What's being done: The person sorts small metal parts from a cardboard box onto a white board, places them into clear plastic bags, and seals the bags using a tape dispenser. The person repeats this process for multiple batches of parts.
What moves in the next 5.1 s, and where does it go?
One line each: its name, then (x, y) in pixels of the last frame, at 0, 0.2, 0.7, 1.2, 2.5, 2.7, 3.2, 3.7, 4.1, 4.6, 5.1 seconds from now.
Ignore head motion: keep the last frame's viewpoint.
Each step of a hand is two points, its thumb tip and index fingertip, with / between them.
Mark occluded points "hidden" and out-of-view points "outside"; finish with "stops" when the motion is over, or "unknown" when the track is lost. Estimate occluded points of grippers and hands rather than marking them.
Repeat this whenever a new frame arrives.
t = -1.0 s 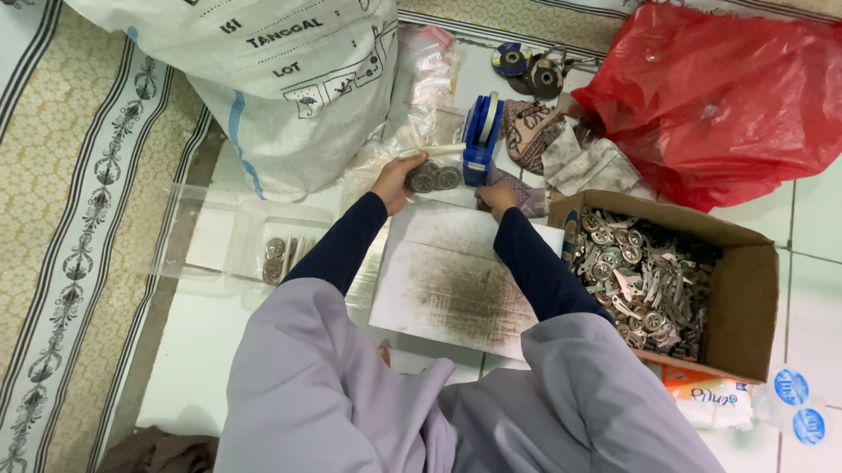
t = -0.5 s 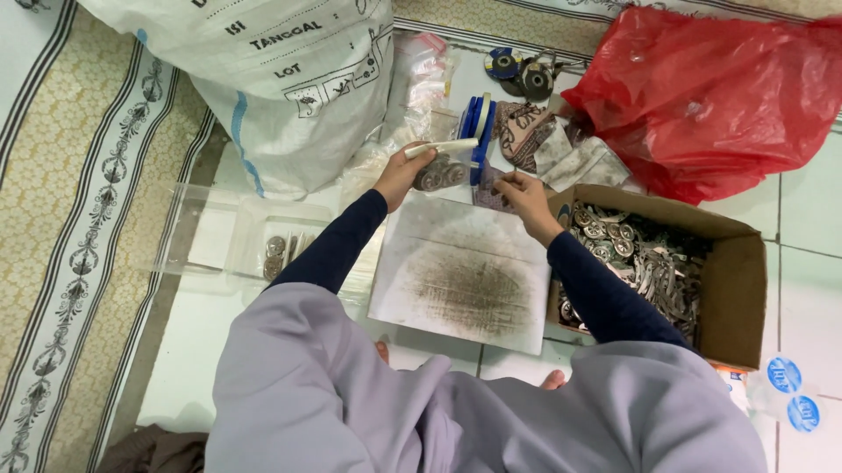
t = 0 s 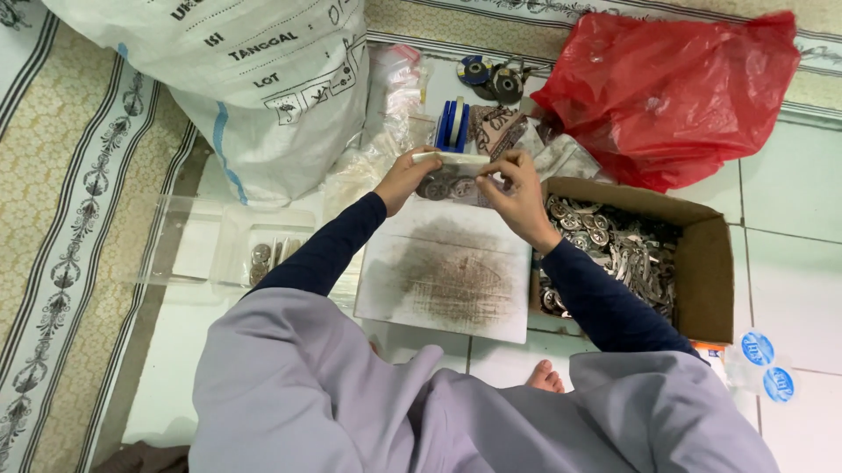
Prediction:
small clear plastic bag of metal parts with a white folded top: (450, 176) (462, 179) (469, 176) (469, 175) (467, 173) (468, 173) (474, 172) (478, 170) (480, 170) (484, 178) (484, 178)
left hand: (444, 163)/(447, 156) (453, 166)/(459, 159) (464, 157)/(469, 156) (464, 152)/(466, 155) (470, 157)/(470, 156) (476, 159)/(476, 157) (472, 165)/(476, 161) (468, 143)/(473, 147) (475, 151)/(474, 150) (489, 175)/(486, 148) (488, 178)/(485, 141)
right hand: (479, 180)/(481, 173) (488, 171)/(510, 133) (480, 168)/(516, 121) (515, 131)/(531, 112) (476, 168)/(477, 162) (476, 167)/(478, 163) (477, 164)/(484, 161) (475, 157)/(496, 145) (479, 155)/(482, 157) (486, 156)/(506, 128) (500, 143)/(504, 127)

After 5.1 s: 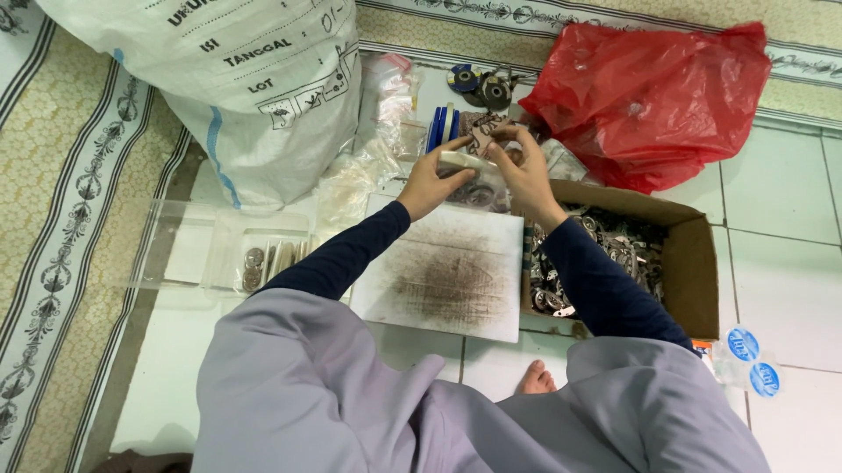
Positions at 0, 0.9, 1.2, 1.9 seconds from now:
small clear plastic bag of metal parts with a white folded top: (474, 179) (472, 182) (466, 181) (422, 186)
left hand: (477, 179)/(474, 143) (479, 176)/(476, 164) (473, 175)/(468, 166) (426, 184)/(421, 170)
right hand: (488, 144)/(493, 129) (480, 155)/(474, 161) (472, 170)/(470, 166) (431, 184)/(432, 180)

